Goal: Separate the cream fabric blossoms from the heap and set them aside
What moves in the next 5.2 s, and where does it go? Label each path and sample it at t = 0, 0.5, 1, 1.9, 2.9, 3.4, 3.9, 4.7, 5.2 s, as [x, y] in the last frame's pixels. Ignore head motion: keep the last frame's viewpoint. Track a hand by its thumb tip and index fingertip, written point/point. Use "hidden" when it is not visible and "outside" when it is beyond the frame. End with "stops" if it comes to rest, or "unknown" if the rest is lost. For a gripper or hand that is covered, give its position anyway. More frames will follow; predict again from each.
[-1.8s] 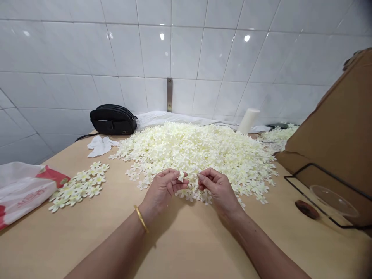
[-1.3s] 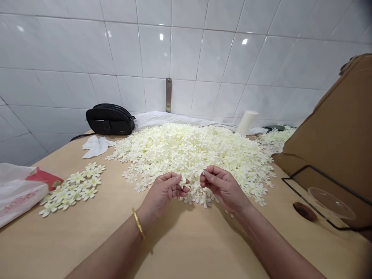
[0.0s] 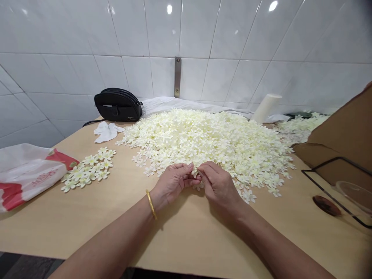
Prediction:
cream fabric blossom: [195, 171] [198, 172] [214, 160] outside hidden hidden outside [196, 219] [196, 219]
cream fabric blossom: hidden hidden [193, 167] [196, 174] [195, 178] [192, 169] [201, 206] [195, 172] [198, 169]
left hand: [195, 167]/[194, 171] [197, 172]/[194, 171] [196, 167]/[192, 167] [197, 169]/[192, 171] [197, 168]/[189, 172] [193, 164]/[187, 166] [204, 199]/[198, 204] [199, 171]/[196, 171] [198, 170]/[192, 176]
right hand: [204, 176]/[197, 179] [206, 169]/[204, 176] [217, 160]/[216, 164] [214, 166]/[210, 169] unknown

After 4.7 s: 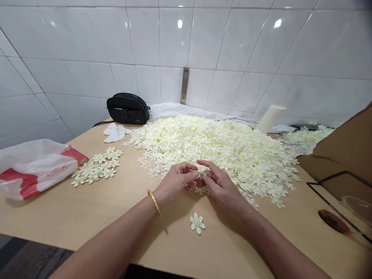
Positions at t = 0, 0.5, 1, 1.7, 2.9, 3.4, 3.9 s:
cream fabric blossom: [199, 175] [202, 172] [205, 172] [201, 175] [205, 173] [198, 179] [181, 195]
left hand: [202, 174]/[199, 175] [202, 173]/[195, 179] [202, 169]/[203, 182] [203, 175]/[198, 184] [202, 174]/[199, 177] [197, 169]/[193, 173] [194, 168]/[191, 173]
right hand: [203, 174]/[196, 163] [209, 173]/[203, 169] [212, 174]/[206, 174] [207, 179]/[200, 176] [209, 172]/[206, 177] [220, 171]/[217, 174] [202, 225]/[203, 225]

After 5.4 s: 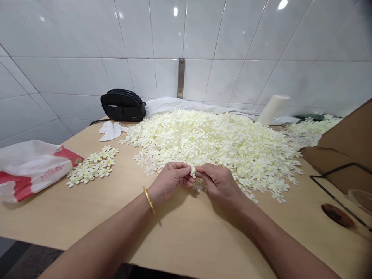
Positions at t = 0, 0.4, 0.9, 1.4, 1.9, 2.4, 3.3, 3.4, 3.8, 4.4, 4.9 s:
cream fabric blossom: [193, 172] [195, 172] [191, 173] [197, 170] [196, 169] [194, 173] [193, 174] [193, 174] [193, 171] [196, 170] [204, 165]
left hand: [193, 168]/[193, 174] [197, 173]/[194, 175] [195, 167]/[190, 177] [197, 171]/[195, 174] [195, 166]/[194, 173] [195, 172]/[192, 176] [193, 173]/[191, 175] [193, 173]/[191, 175] [193, 169]/[192, 175] [193, 170]/[191, 172] [205, 162]/[202, 167]
right hand: [202, 175]/[192, 175] [203, 177]/[195, 178] [196, 174]/[188, 177] [202, 170]/[199, 177] [202, 170]/[199, 176] [200, 173]/[197, 179] [200, 173]/[196, 179] [200, 173]/[196, 179] [201, 172]/[196, 178] [203, 167]/[199, 171] [210, 163]/[204, 168]

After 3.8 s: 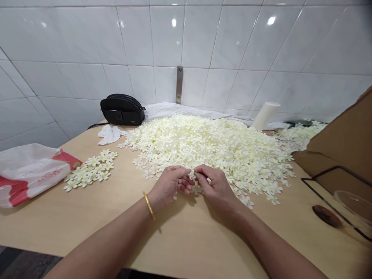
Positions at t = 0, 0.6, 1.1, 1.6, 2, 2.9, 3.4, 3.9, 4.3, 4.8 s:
cream fabric blossom: [192, 174] [194, 173] [202, 168] [199, 166] [196, 166] [188, 158] [188, 160] [191, 165] stops
left hand: [191, 172]/[190, 178] [192, 173]/[189, 175] [203, 166]/[200, 170] [197, 166]/[195, 171] [194, 166]/[191, 170] [186, 156]/[184, 162] [187, 158]/[184, 165] [192, 161]/[192, 168] [192, 163]/[191, 167] [191, 165]/[188, 168]
right hand: [199, 175]/[195, 181] [201, 170]/[197, 174] [208, 167]/[202, 171] [221, 157]/[219, 161] [228, 157]/[226, 161] [207, 160]/[207, 167] [195, 159]/[189, 158] [198, 169]/[191, 171] [197, 164]/[194, 169] [196, 163]/[194, 167]

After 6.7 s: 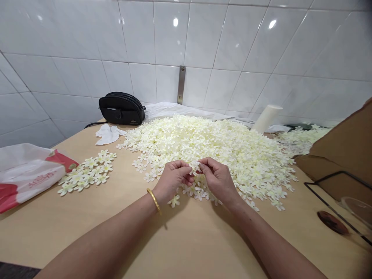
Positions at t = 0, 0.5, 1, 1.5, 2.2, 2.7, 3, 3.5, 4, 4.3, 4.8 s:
cream fabric blossom: hidden hidden hidden [180, 162] [191, 165] [192, 167] [193, 162] [195, 165] [193, 167] stops
left hand: [195, 170]/[190, 171] [190, 170]/[192, 166] [191, 167]/[191, 172] [177, 161]/[175, 165] [194, 169]/[191, 158] [192, 169]/[191, 161] [193, 165]/[189, 158] [196, 165]/[193, 172] [198, 170]/[199, 175] stops
right hand: [201, 165]/[197, 169] [204, 164]/[198, 165] [202, 165]/[196, 166] [199, 167]/[195, 168] [200, 171]/[191, 169] [199, 167]/[195, 169] [198, 166]/[197, 162] [202, 167]/[195, 162] [200, 169]/[190, 170] [200, 170]/[191, 175] [199, 170]/[190, 171]

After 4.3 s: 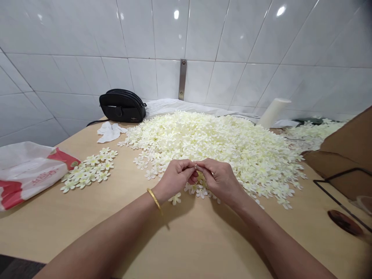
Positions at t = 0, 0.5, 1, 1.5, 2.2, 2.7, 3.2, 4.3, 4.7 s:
cream fabric blossom: [196, 167] [196, 165] [197, 164] [194, 164] [197, 222] [192, 229] stops
cream fabric blossom: hidden hidden hidden [205, 156] [202, 159] [194, 162] [196, 161] [197, 168] [197, 165]
left hand: [199, 170]/[201, 175] [200, 169]/[201, 174] [198, 167]/[200, 172] [189, 165]/[191, 170] [196, 200]/[197, 205] [196, 162]/[194, 167] [199, 166]/[196, 170] [199, 171]/[198, 175] [199, 168]/[197, 172]
right hand: [202, 167]/[193, 172] [201, 167]/[191, 169] [200, 165]/[192, 167] [209, 156]/[208, 159] [209, 159]/[204, 158] [203, 168]/[193, 162] [203, 164]/[198, 161] [203, 169]/[196, 172] [202, 167]/[195, 172]

